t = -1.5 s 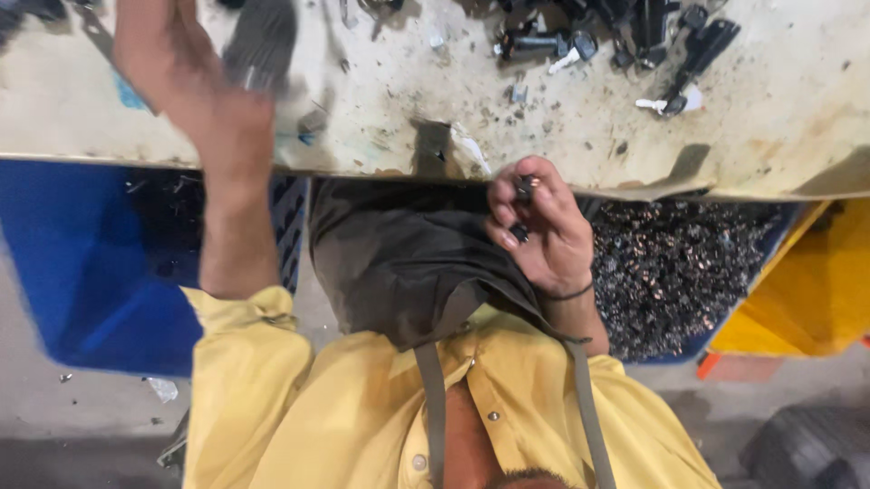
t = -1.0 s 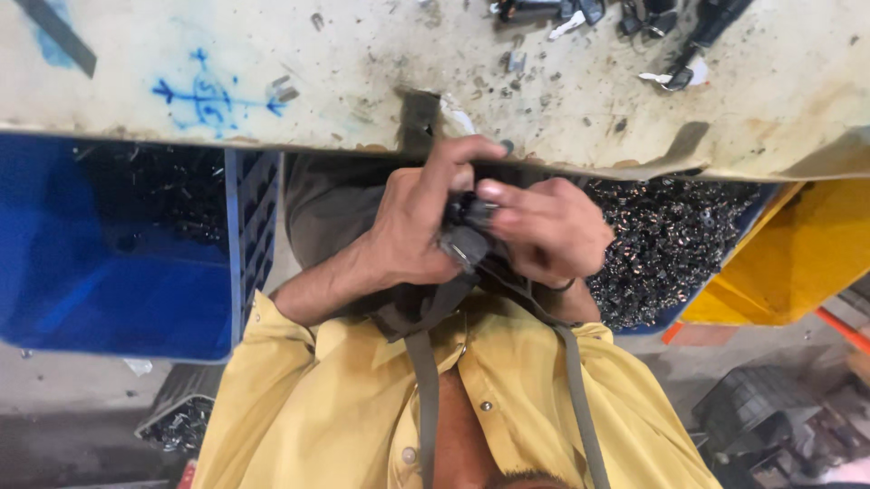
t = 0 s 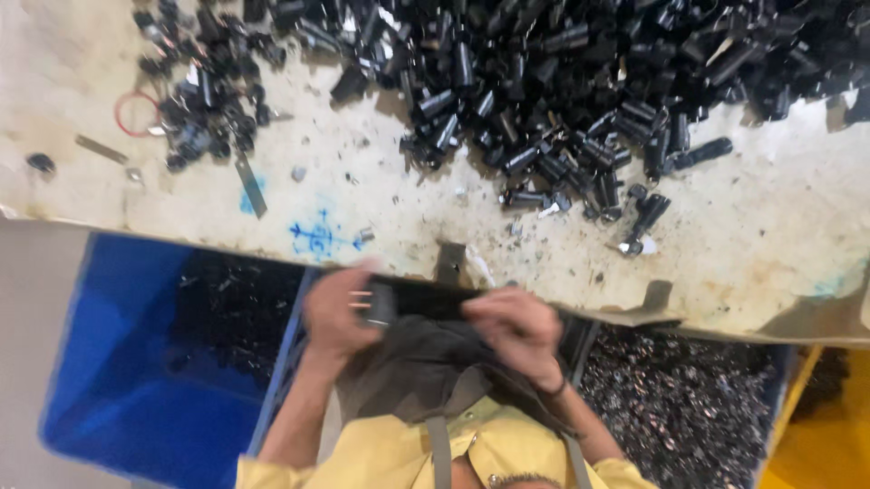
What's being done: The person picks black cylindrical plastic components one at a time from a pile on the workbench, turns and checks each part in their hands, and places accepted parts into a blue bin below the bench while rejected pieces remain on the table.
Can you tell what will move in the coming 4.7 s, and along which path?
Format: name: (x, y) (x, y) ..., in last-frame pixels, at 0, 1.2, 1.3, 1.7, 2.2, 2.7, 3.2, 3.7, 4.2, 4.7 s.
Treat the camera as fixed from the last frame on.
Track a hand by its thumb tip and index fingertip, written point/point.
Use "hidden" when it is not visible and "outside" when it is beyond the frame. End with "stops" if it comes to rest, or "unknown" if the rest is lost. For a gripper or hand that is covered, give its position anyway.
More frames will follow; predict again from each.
black cylindrical lock housing: hidden (449, 184) (447, 232) (472, 290) (485, 331) (393, 321) hidden hidden hidden hidden
black cylindrical lock housing: hidden hidden hidden hidden hidden hidden hidden (403, 183) (485, 330) (483, 358)
small round black contact insert: hidden (540, 290) (544, 289) (517, 312) (488, 330) hidden hidden hidden hidden hidden
small round black contact insert: hidden hidden hidden hidden hidden hidden (516, 304) (545, 306) (526, 335) hidden
left hand: (376, 299)/(369, 262) (465, 208)/(454, 149) (467, 255)/(472, 205) (498, 294)/(493, 273) (491, 342)/(523, 279) (401, 333)/(408, 285) (365, 289)/(335, 260) (414, 192)/(400, 166) (495, 344)/(504, 288) (471, 378)/(510, 303)
right hand: (492, 301)/(485, 289) (558, 296)/(543, 273) (563, 295)/(547, 275) (535, 314)/(547, 304) (492, 338)/(493, 328) (460, 345)/(454, 326) (537, 304)/(509, 297) (559, 320)/(550, 285) (535, 346)/(540, 331) (489, 363)/(483, 343)

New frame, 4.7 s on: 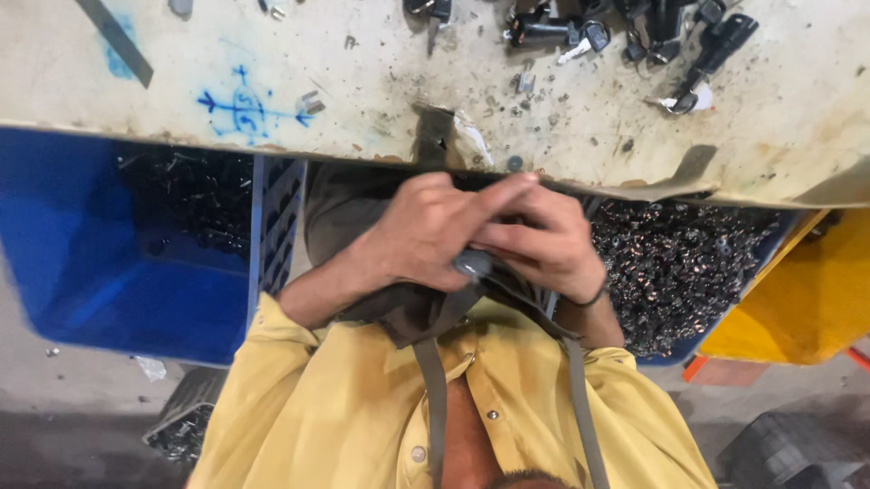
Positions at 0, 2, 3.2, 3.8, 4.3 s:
black cylindrical lock housing: hidden hidden (354, 52) (462, 216) (444, 213)
left hand: (462, 262)/(511, 177) outside (394, 83)/(359, 18) (489, 209)/(479, 185) (485, 220)/(478, 186)
right hand: (482, 249)/(476, 229) (702, 254)/(704, 246) (522, 187)/(511, 169) (511, 207)/(520, 190) (536, 188)/(536, 175)

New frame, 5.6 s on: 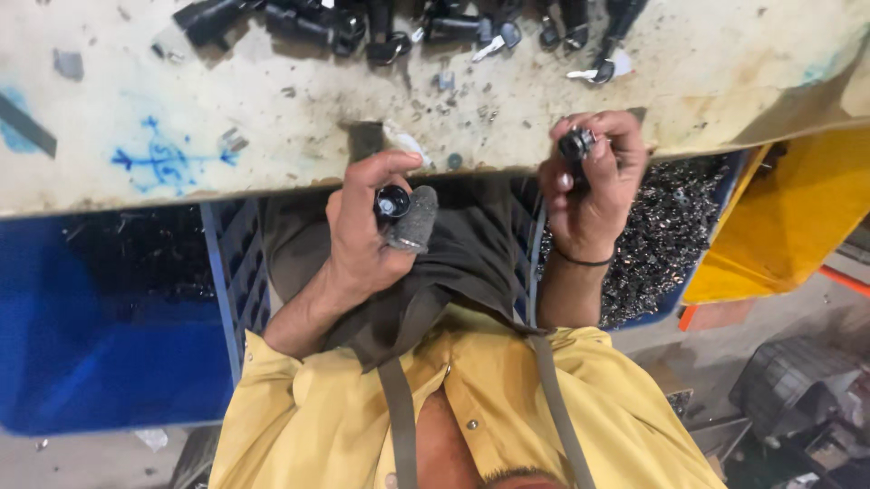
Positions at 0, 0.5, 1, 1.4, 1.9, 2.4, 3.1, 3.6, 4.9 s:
black cylindrical lock housing: (391, 204) (439, 234) (386, 232) hidden hidden hidden hidden hidden hidden
black cylindrical lock housing: (211, 19) (211, 19) (211, 19) (211, 19) (197, 1) (425, 204) (431, 224) (335, 241) hidden
small round black contact insert: (576, 143) (441, 226) hidden hidden hidden hidden hidden hidden hidden
small round black contact insert: hidden hidden hidden (476, 149) (499, 143) (457, 184) hidden hidden hidden
left hand: (432, 201)/(406, 154) (454, 252)/(463, 152) (377, 256)/(374, 178) (135, 217)/(79, 208) (228, 34)/outside (443, 219)/(446, 154) (444, 235)/(468, 144) (340, 259)/(318, 182) (347, 176)/(343, 167)
right hand: (592, 141)/(586, 136) (447, 233)/(452, 222) (423, 241)/(415, 224) (496, 121)/(461, 126) (523, 146)/(494, 120) (464, 203)/(475, 171) (443, 224)/(440, 212) (370, 266)/(342, 254) (497, 172)/(485, 143)

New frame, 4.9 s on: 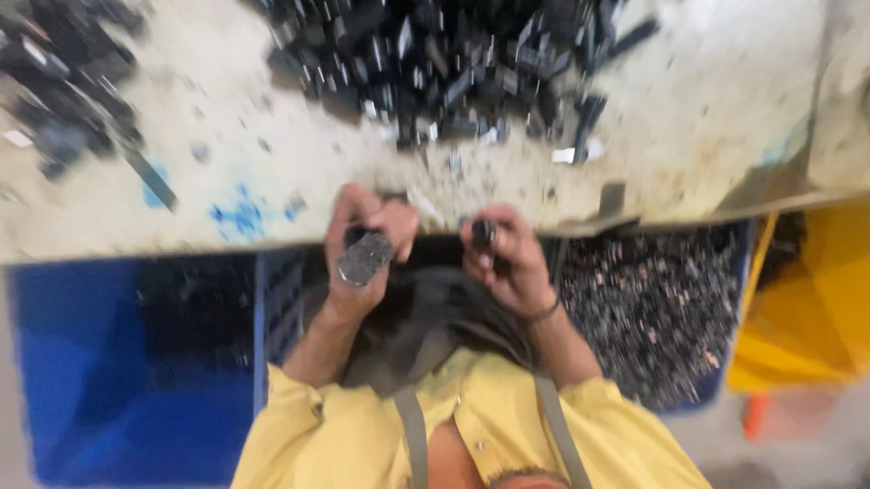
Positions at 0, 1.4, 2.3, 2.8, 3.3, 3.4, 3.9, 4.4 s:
black cylindrical lock housing: (359, 238) (258, 265) hidden hidden hidden hidden hidden hidden
black cylindrical lock housing: hidden hidden (293, 45) (441, 246) (452, 261) (453, 268) hidden hidden
small round black contact insert: hidden hidden (502, 226) (463, 242) (455, 256) (455, 261) hidden hidden
small round black contact insert: hidden hidden hidden hidden hidden hidden (536, 181) (486, 235)
left hand: (376, 228)/(374, 223) (270, 269)/(242, 251) (319, 98)/(322, 49) (461, 260)/(459, 214) (459, 277)/(476, 198) (455, 286)/(483, 202) (246, 283)/(222, 278) (272, 93)/(276, 21)
right hand: (500, 236)/(489, 214) (469, 223)/(466, 198) (522, 229)/(505, 205) (470, 253)/(478, 246) (463, 263)/(465, 252) (468, 268)/(465, 256) (556, 195)/(541, 172) (503, 216)/(478, 226)

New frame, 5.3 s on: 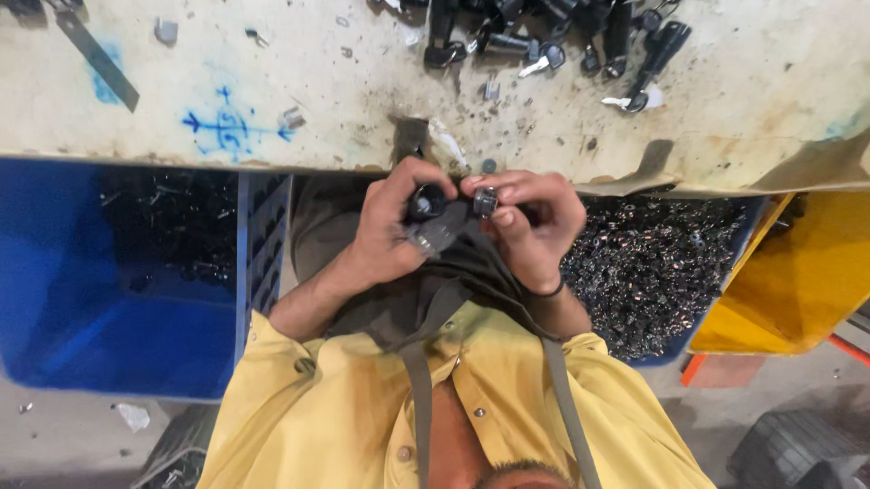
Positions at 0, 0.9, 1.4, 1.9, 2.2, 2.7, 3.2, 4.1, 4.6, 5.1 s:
black cylindrical lock housing: (426, 204) (430, 231) hidden hidden hidden hidden hidden hidden hidden hidden
black cylindrical lock housing: hidden hidden hidden outside (429, 197) (461, 221) (432, 229) hidden hidden hidden
black cylindrical lock housing: hidden hidden hidden hidden hidden hidden hidden hidden (255, 53) (414, 235)
small round black contact insert: hidden hidden (520, 161) (532, 187) (491, 212) (466, 217) hidden hidden hidden hidden
small round black contact insert: hidden hidden hidden hidden hidden hidden hidden (504, 222) (502, 196) hidden
left hand: (449, 226)/(438, 188) (430, 248)/(445, 169) (187, 196)/(158, 185) outside (463, 205)/(446, 161) (476, 237)/(499, 157) (414, 263)/(438, 176) (349, 2)/outside (278, 5)/(273, 1) (427, 230)/(403, 157)
right hand: (504, 212)/(511, 194) (443, 236)/(435, 222) (543, 150)/(511, 145) (549, 191)/(542, 174) (498, 224)/(512, 212) (467, 224)/(479, 215) (456, 246)/(448, 230) (522, 213)/(476, 189) (499, 203)/(480, 188) (447, 271)/(447, 259)

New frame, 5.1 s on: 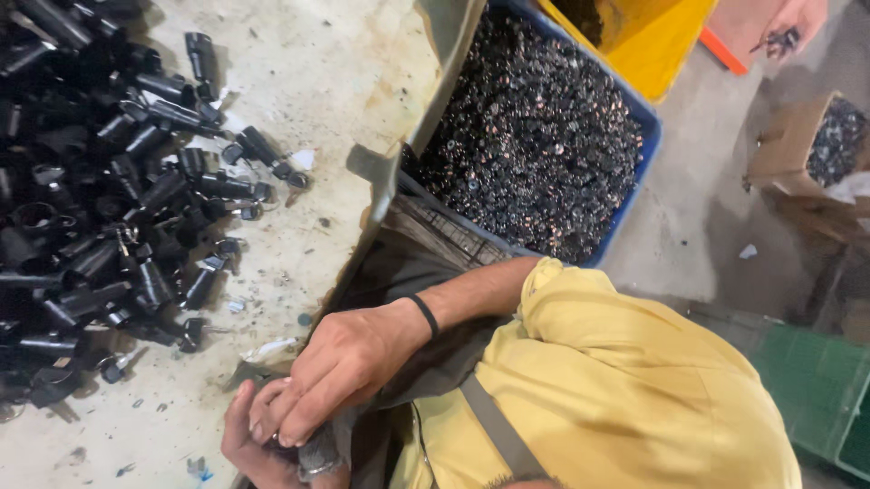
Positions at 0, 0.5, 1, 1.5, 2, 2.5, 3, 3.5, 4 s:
black cylindrical lock housing: (283, 437) (306, 409) hidden hidden hidden hidden hidden hidden hidden
black cylindrical lock housing: hidden hidden hidden hidden (157, 370) (307, 383) (307, 379) (307, 370) (322, 367)
small round black contact insert: hidden hidden (285, 264) (305, 304) (318, 281) (307, 379) (307, 376) (307, 367) hidden
left hand: (305, 404)/(237, 399) (338, 401)/(256, 358) outside (165, 370)/(111, 344) (182, 381)/(131, 376) (331, 364)/(256, 344) (341, 372)/(249, 340) (338, 365)/(247, 332) (352, 370)/(256, 325)
right hand: (316, 432)/(293, 440) (324, 414)/(306, 424) (296, 279)/(274, 268) (308, 282)/(286, 317) (325, 265)/(318, 265) (324, 364)/(315, 358) (325, 356)/(316, 360) (322, 351)/(315, 351) (329, 363)/(306, 371)

